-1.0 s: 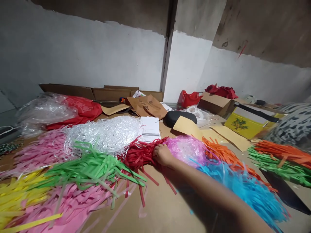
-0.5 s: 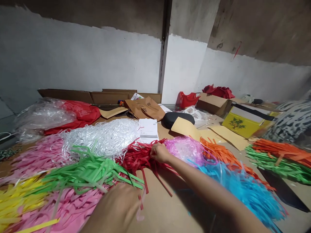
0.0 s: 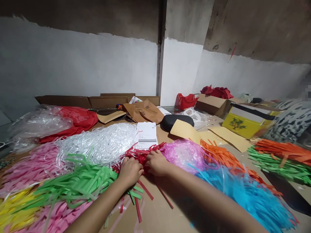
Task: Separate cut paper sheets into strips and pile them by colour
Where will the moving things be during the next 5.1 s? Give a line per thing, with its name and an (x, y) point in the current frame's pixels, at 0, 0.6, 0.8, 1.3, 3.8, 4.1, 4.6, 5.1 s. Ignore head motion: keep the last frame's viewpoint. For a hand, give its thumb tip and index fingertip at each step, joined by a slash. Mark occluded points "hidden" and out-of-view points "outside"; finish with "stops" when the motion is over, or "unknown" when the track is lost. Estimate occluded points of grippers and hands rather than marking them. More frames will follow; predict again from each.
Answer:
red fringed paper sheet bundle: (141, 157) (143, 157) (142, 159) (143, 158) outside outside outside (160, 228)
left hand: (143, 169)/(140, 170) (145, 170)/(143, 167) (141, 170)/(139, 171) (144, 167)/(144, 165) outside (143, 232)/outside (143, 231)/outside outside
right hand: (148, 167)/(148, 167) (150, 161)/(151, 160) (147, 168)/(148, 169) (148, 166)/(151, 163) (171, 232)/outside (167, 224)/(170, 228) (169, 223)/(171, 226) outside/(163, 223)

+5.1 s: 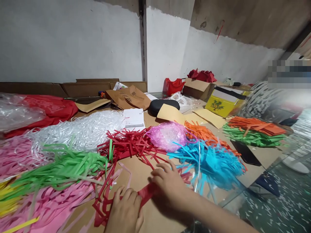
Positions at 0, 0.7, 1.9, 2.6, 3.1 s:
red fringed paper sheet bundle: (146, 193) (142, 194) (142, 196) stops
left hand: (138, 206)/(140, 203) (132, 197)/(131, 203) (130, 203)/(130, 207) (130, 203)/(130, 204) (130, 207)/(133, 205)
right hand: (149, 197)/(147, 188) (149, 185)/(153, 185) (152, 191)/(155, 190) (150, 194)/(152, 186) (152, 192)/(155, 191)

